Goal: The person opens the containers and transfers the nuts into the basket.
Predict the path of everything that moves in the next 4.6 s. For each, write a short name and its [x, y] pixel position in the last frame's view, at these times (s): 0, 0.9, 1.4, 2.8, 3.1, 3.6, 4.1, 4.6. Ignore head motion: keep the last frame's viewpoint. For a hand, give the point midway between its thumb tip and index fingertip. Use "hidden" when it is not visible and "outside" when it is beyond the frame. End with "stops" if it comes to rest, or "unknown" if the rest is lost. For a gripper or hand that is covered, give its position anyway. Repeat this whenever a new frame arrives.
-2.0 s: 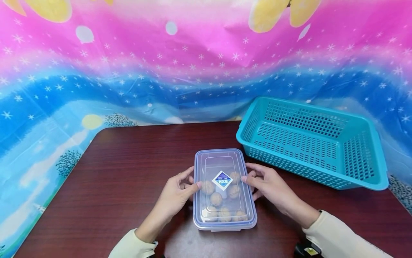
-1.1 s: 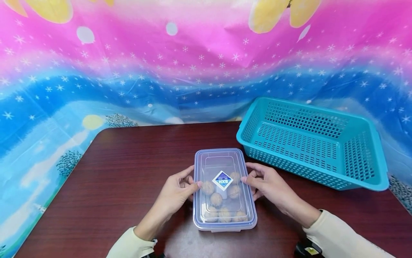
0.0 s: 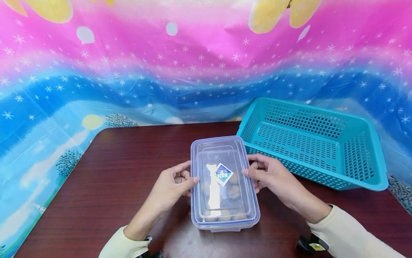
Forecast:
clear plastic lid with blue seal: [223, 179] [221, 160] [223, 159] [212, 165] [200, 158] [181, 147] [173, 142] [172, 144]
left hand: [199, 171] [196, 164] [194, 166] [185, 162] [174, 155] [158, 145] [152, 140] [153, 142]
right hand: [245, 165] [249, 158] [248, 159] [240, 163] [228, 148] [206, 140] [196, 136] [194, 137]

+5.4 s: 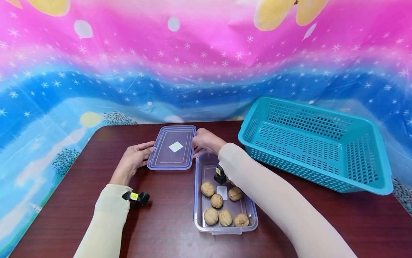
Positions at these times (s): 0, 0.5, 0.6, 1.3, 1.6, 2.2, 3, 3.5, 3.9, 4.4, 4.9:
walnut: [207, 189] [207, 189] [207, 189] [207, 189] [207, 189] [207, 189] [207, 189] [207, 189] [207, 188] [206, 182] [206, 178]
left hand: [156, 145] [155, 147] [154, 146] [170, 146] [187, 160] [206, 188] [208, 196] stops
right hand: [194, 144] [193, 145] [193, 144] [198, 133] [206, 137] [220, 158] [216, 173] [209, 178] [207, 182] stops

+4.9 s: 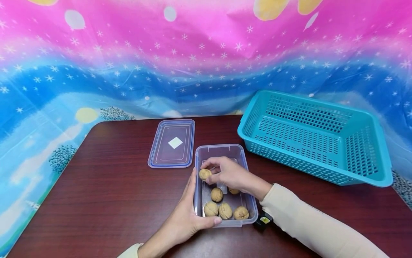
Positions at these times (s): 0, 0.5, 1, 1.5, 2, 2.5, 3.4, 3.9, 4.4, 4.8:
walnut: [205, 174] [207, 170] [222, 148] [247, 114] [264, 104] [267, 116] [263, 131] [262, 132] [267, 135] [267, 135]
right hand: [205, 177] [207, 173] [222, 149] [247, 114] [266, 103] [268, 116] [264, 129] [264, 131] [270, 128] [272, 115]

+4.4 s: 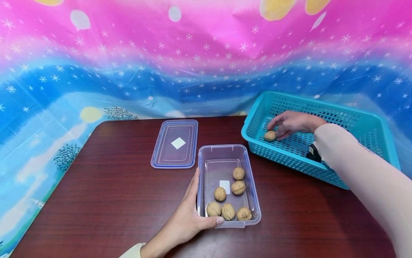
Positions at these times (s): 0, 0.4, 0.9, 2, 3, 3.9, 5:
walnut: [220, 193] [220, 193] [220, 193] [220, 193] [218, 195] [209, 194] [208, 189]
right hand: [274, 130] [276, 116] [263, 121] [227, 179] [216, 193] [211, 193] [207, 191]

